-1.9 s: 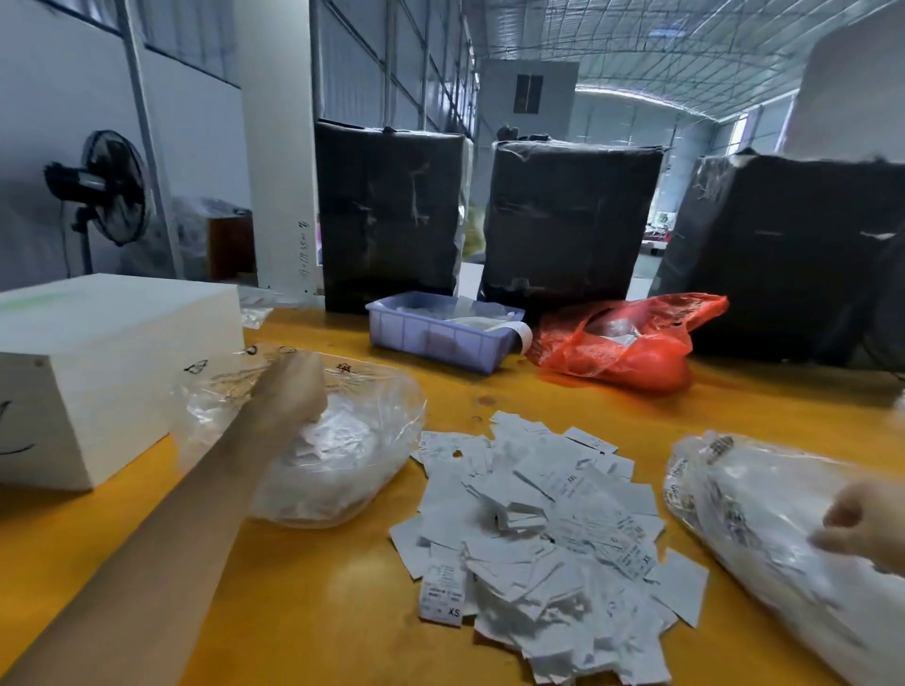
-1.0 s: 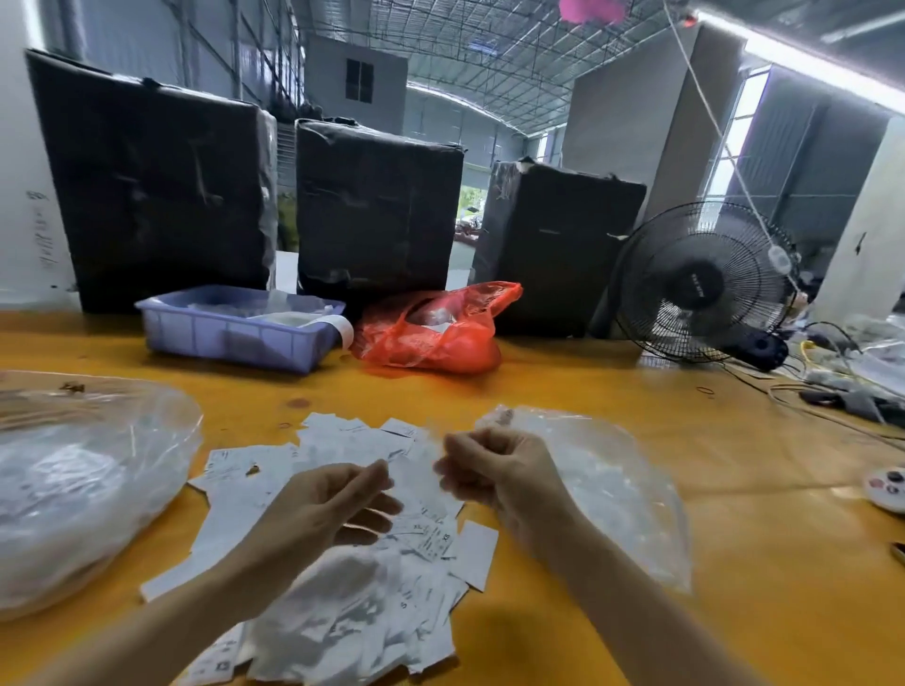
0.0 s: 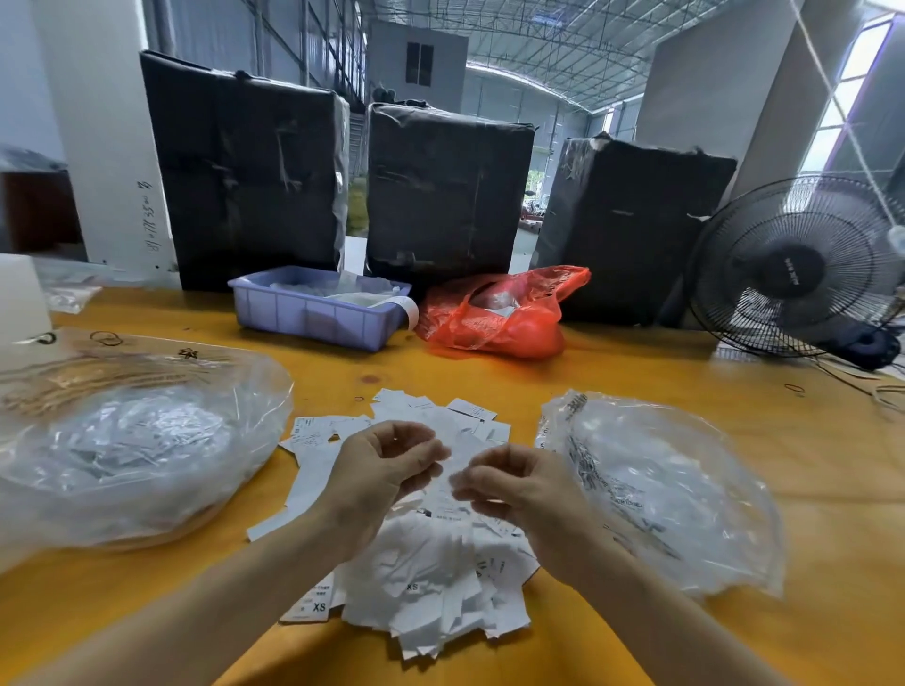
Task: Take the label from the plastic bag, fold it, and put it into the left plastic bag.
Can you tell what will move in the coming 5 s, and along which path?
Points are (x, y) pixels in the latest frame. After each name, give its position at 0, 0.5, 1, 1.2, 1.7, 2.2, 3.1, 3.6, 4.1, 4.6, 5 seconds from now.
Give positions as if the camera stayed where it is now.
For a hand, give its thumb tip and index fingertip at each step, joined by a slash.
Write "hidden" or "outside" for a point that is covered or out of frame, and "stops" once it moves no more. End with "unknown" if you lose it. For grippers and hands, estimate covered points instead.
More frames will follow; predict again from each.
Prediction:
white printed size label: hidden hidden (486, 464) (484, 472) (485, 478) (484, 486) (482, 441) (487, 438) (486, 448) (480, 466) (481, 467)
small clear plastic sleeve: (452, 464) (460, 454) (426, 450) (442, 455) (444, 458) (445, 465) (463, 487) (465, 487) (467, 491) (462, 486) (460, 480)
left hand: (442, 449)/(433, 438) (445, 463)/(444, 459) (438, 471)/(421, 446) (442, 472)/(436, 445) (435, 442)/(441, 452) (447, 456)/(440, 460) (468, 487)/(459, 488) (468, 488)/(459, 489) (470, 499)/(463, 496) (467, 481)/(460, 487) (456, 471)/(463, 467)
right hand: (460, 476)/(465, 472) (498, 445)/(485, 444) (471, 483)/(491, 439) (483, 460)/(482, 466) (450, 502)/(472, 486) (465, 496)/(481, 504) (487, 431)/(503, 436) (489, 430)/(506, 432) (488, 435)/(503, 440) (478, 459)/(495, 461) (483, 457)/(497, 460)

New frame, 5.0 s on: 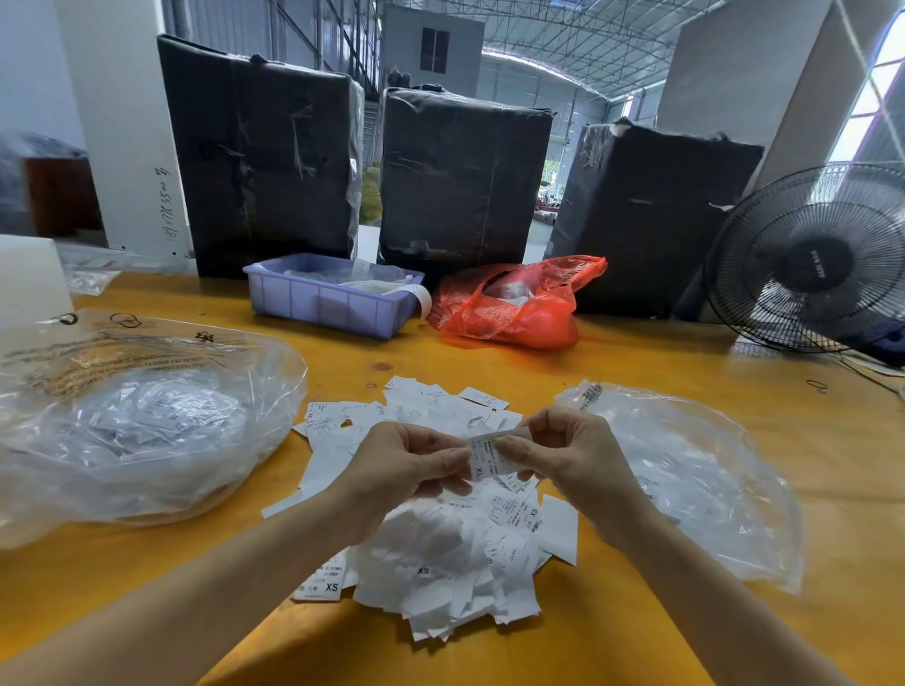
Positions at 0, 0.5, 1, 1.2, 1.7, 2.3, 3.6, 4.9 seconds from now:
white printed size label: (493, 454) (469, 480) (440, 468) (438, 456) (442, 467) hidden hidden hidden
small clear plastic sleeve: (472, 467) (469, 480) (440, 468) (438, 456) (442, 467) hidden hidden hidden
small clear plastic sleeve: hidden hidden hidden hidden hidden hidden (487, 430) (444, 414)
left hand: (468, 458)/(475, 454) (481, 469)/(482, 461) (454, 431)/(457, 438) (450, 416)/(455, 423) (462, 425)/(470, 429) (170, 383)/(169, 374) (502, 430)/(490, 420) (452, 429)/(434, 430)
right hand: (496, 445)/(510, 448) (479, 453)/(462, 451) (435, 477)/(433, 437) (446, 455)/(451, 430) (467, 448)/(461, 446) (570, 398)/(561, 400) (491, 444)/(486, 432) (534, 396)/(545, 368)

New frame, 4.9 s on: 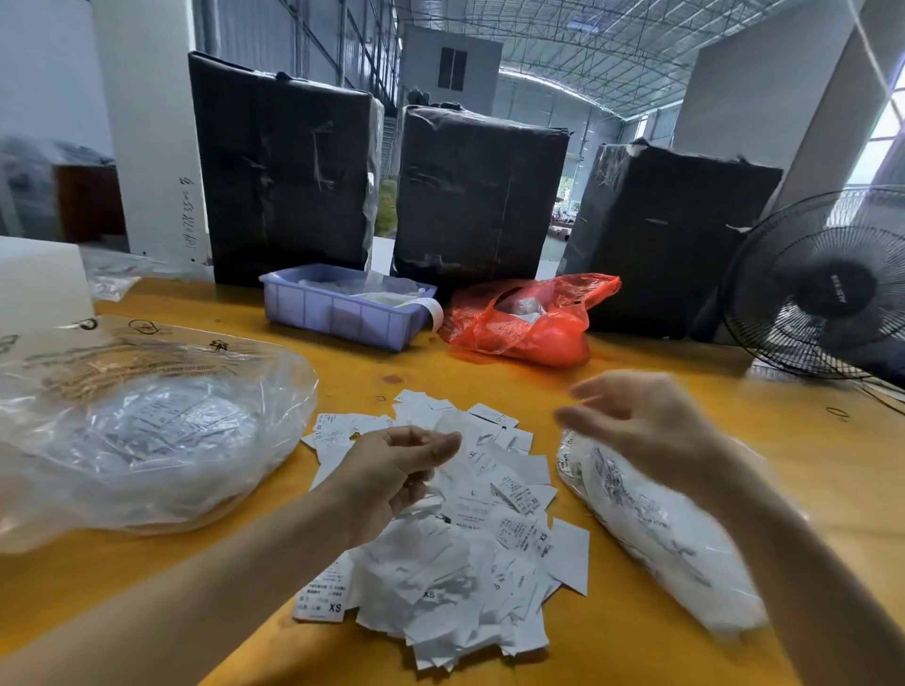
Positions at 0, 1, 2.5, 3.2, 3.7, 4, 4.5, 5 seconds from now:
white printed size label: (516, 492) (516, 492) (494, 431) (489, 435) (481, 458) (479, 469) (476, 461) (468, 464)
small clear plastic sleeve: (454, 433) (455, 447) (470, 474) (465, 469) (458, 468) (465, 472) stops
left hand: (462, 448)/(444, 448) (455, 451)/(442, 448) (470, 474)/(464, 469) (463, 462)/(463, 459) (454, 456)/(456, 458) (461, 452)/(463, 468) (468, 454)/(475, 467) (466, 445)/(474, 461)
right hand: (547, 419)/(558, 388) (523, 452)/(513, 453) (495, 437)/(500, 434) (489, 441)/(496, 440) (478, 476)/(493, 471) (477, 494)/(484, 487) (491, 454)/(490, 439) (454, 477)/(459, 427)

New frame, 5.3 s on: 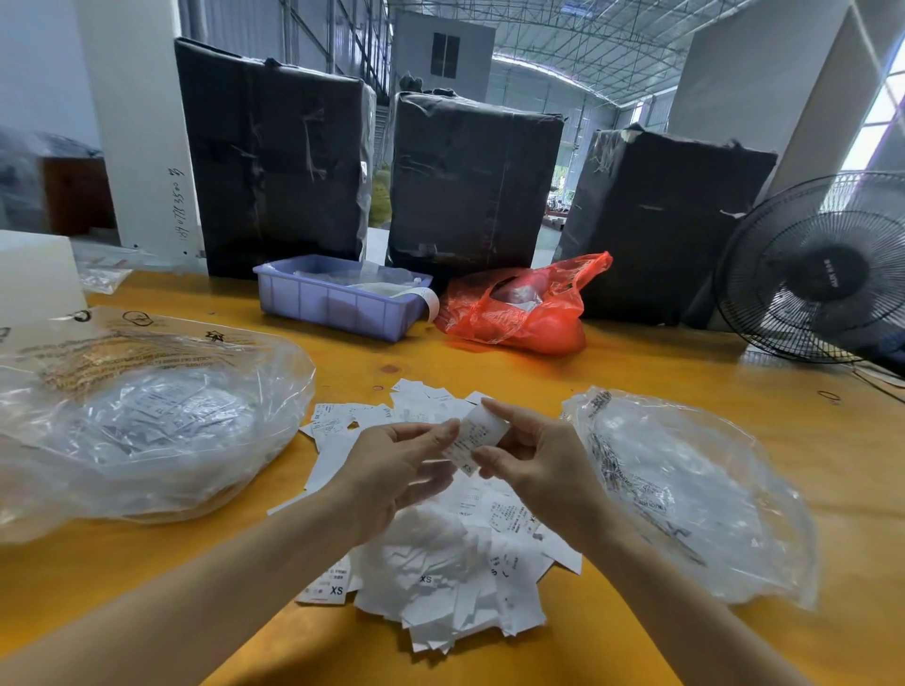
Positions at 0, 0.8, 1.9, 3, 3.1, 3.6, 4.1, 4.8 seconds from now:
white printed size label: (475, 437) (459, 462) hidden hidden hidden hidden hidden hidden
small clear plastic sleeve: (472, 441) (459, 462) hidden hidden hidden hidden hidden hidden
small clear plastic sleeve: hidden hidden hidden (486, 456) (478, 456) (467, 452) (477, 446) (433, 429)
left hand: (459, 424)/(462, 437) (465, 427)/(463, 440) (276, 350)/(262, 322) (489, 465)/(479, 468) (477, 464)/(468, 469) (455, 460)/(440, 437) (474, 442)/(475, 430) (426, 423)/(422, 426)
right hand: (472, 451)/(480, 392) (479, 443)/(479, 442) (633, 484)/(666, 483) (483, 457)/(477, 435) (480, 463)/(474, 455) (483, 476)/(480, 461) (481, 451)/(480, 444) (487, 518)/(506, 501)

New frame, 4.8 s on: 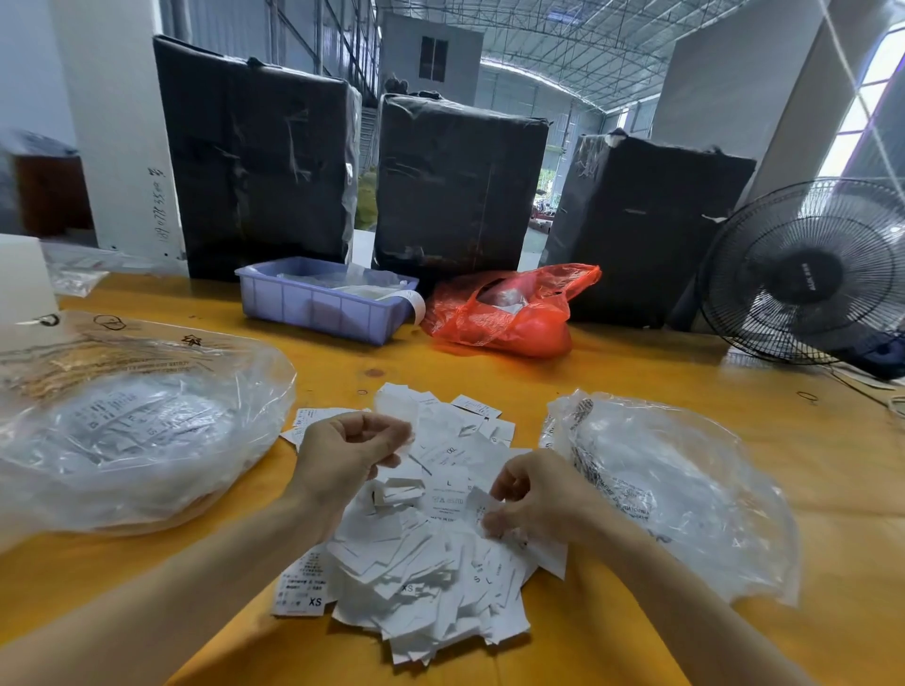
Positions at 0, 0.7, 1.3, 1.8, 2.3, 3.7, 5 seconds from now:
white printed size label: (491, 512) (499, 408) (490, 422) (485, 425) (485, 428) (461, 510) (428, 472)
small clear plastic sleeve: (416, 434) (460, 475) (453, 470) (453, 467) (439, 475) (458, 507) (432, 468)
left hand: (409, 428)/(405, 431) (458, 469)/(456, 468) (452, 465)/(459, 465) (451, 453)/(462, 470) (448, 450)/(462, 458) (467, 474)/(469, 498) (439, 462)/(436, 462)
right hand: (471, 524)/(491, 506) (489, 421)/(490, 411) (479, 431)/(484, 428) (475, 435)/(474, 426) (473, 437)/(481, 434) (450, 541)/(462, 470) (462, 458)/(468, 441)

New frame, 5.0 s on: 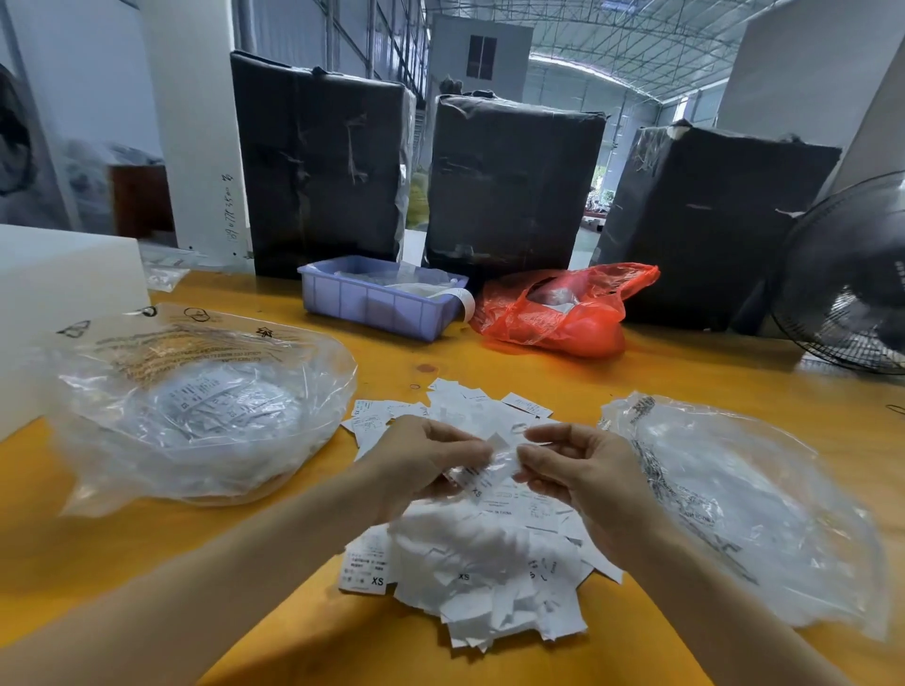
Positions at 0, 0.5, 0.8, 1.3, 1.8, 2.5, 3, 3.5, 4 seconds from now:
white printed size label: hidden hidden hidden (539, 501) (539, 501) (539, 501) (539, 501) (539, 501) (513, 475)
small clear plastic sleeve: hidden hidden hidden hidden (641, 386) (514, 469) (443, 417) (438, 460) (463, 452)
left hand: (494, 456)/(490, 457) (223, 357)/(227, 355) (226, 333)/(212, 322) (427, 395)/(433, 381) (531, 452)/(522, 450) (508, 474)/(494, 459) (437, 409)/(428, 423) (435, 457)/(427, 461) (462, 445)/(454, 452)

